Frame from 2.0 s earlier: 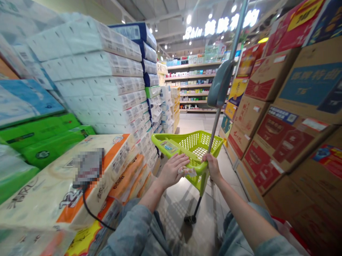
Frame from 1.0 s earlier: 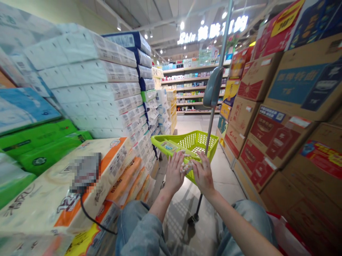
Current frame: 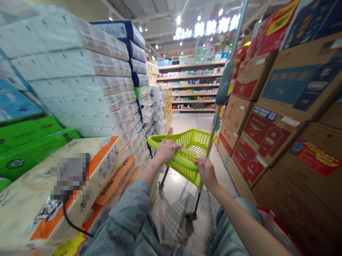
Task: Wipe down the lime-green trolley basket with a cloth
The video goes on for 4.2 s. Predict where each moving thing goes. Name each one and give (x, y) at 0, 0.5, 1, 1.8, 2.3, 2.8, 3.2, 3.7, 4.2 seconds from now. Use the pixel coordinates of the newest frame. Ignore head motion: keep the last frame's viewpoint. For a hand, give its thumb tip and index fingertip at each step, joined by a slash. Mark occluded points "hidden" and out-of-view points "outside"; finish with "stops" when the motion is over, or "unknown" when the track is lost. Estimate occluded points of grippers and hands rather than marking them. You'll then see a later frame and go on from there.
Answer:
pale patterned cloth: (175, 146) (165, 146) (168, 146) (158, 148) (166, 150) (167, 154) (164, 146) (170, 152) (169, 161)
left hand: (177, 147)/(180, 146) (168, 149)/(169, 143) (171, 151)/(173, 145) (168, 148)/(163, 141) (163, 146)/(164, 143) (168, 155)/(161, 147) (164, 147)/(167, 144) (171, 149)/(166, 156) (168, 161)/(167, 161)
right hand: (199, 160)/(194, 165) (196, 162)/(195, 163) (193, 169)/(193, 170) (187, 159)/(193, 165) (190, 161)/(196, 166) (193, 162)/(198, 168) (196, 162)/(201, 167) (202, 159)/(205, 165) (203, 157)/(207, 165)

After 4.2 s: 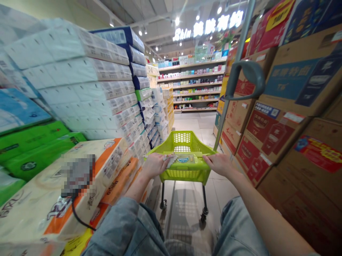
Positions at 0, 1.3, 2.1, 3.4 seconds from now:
pale patterned cloth: (170, 160) (172, 167) (170, 161) (192, 152)
left hand: (170, 160)/(168, 160) (170, 168)/(172, 161) (166, 160)/(170, 155) (191, 147)/(191, 141)
right hand: (204, 155)/(209, 164) (183, 152)/(185, 154) (193, 151)/(193, 153) (204, 153)/(203, 158)

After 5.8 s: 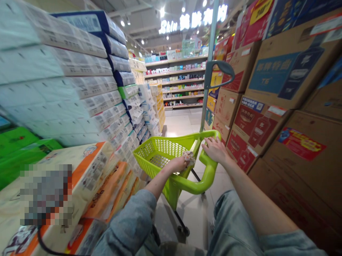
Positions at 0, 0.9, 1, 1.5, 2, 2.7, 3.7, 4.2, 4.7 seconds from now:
pale patterned cloth: (189, 158) (210, 180) (205, 180) (197, 172) (176, 167) (172, 162) (168, 161) (173, 169) (170, 181)
left hand: (188, 162)/(192, 159) (209, 199)/(211, 177) (196, 187)/(199, 172) (190, 180)/(193, 168) (173, 172)/(175, 164) (168, 166)/(170, 162) (165, 165)/(166, 163) (177, 177)/(171, 168) (178, 185)/(182, 187)
right hand: (203, 144)/(204, 138) (203, 140)/(203, 136) (203, 141)/(203, 136) (202, 140)/(202, 136) (202, 138)/(201, 135) (184, 158)/(196, 166) (181, 160)/(193, 168) (179, 160)/(190, 167) (178, 157)/(188, 164)

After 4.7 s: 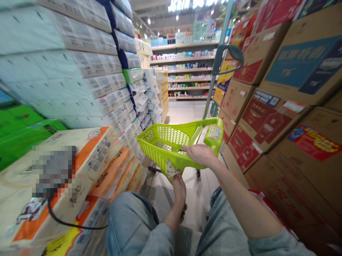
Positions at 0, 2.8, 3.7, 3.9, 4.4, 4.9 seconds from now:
lime-green shopping trolley: (173, 146) (171, 151) (172, 155) stops
pale patterned cloth: (172, 169) (173, 170) (172, 161) (174, 164) (166, 161) (175, 164)
left hand: (180, 173)/(183, 175) (171, 164)/(171, 160) (171, 161)/(171, 160) (174, 161)/(173, 161) (167, 160)/(167, 158) (174, 165)/(175, 161)
right hand: (183, 146)/(192, 155) (188, 161)/(198, 163) (192, 155)/(199, 160) (190, 152)/(198, 158) (189, 156)/(198, 159) (188, 160)/(190, 162)

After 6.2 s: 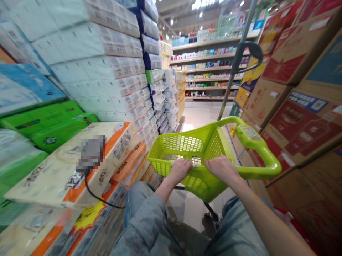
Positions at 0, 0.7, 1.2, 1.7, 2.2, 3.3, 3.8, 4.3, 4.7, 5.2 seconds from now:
pale patterned cloth: (191, 165) (168, 164) (182, 169) (186, 167) (165, 164) (176, 166) (185, 166) (175, 167) (167, 168) (172, 166)
left hand: (190, 167)/(190, 167) (169, 164)/(171, 161) (180, 166)/(185, 162) (185, 163)/(188, 161) (162, 158)/(165, 157) (176, 162)/(178, 158) (185, 161)/(188, 160) (178, 159)/(180, 160) (170, 158)/(171, 160) (187, 162)/(188, 162)

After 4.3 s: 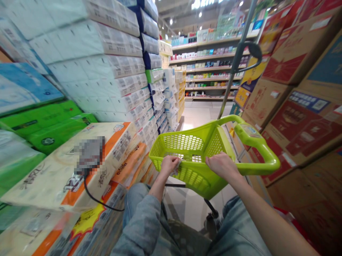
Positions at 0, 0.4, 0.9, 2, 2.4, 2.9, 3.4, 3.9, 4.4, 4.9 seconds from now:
pale patterned cloth: (176, 167) (168, 169) (173, 167) (185, 169) (200, 165) (177, 164) (187, 168) (176, 166) (167, 168) (168, 173)
left hand: (179, 159)/(181, 160) (171, 159)/(172, 161) (188, 163)/(190, 162) (181, 171)/(185, 162) (200, 167)/(201, 158) (176, 165)/(179, 158) (188, 167)/(189, 162) (178, 165)/(179, 160) (167, 166)/(168, 161) (169, 168)/(170, 165)
right hand: (210, 159)/(213, 164) (211, 159)/(214, 164) (215, 159)/(218, 163) (214, 158)/(218, 163) (211, 157)/(217, 162) (210, 157)/(218, 163) (199, 158)/(207, 165) (198, 159)/(207, 166) (199, 160)/(210, 167) (199, 157)/(206, 162)

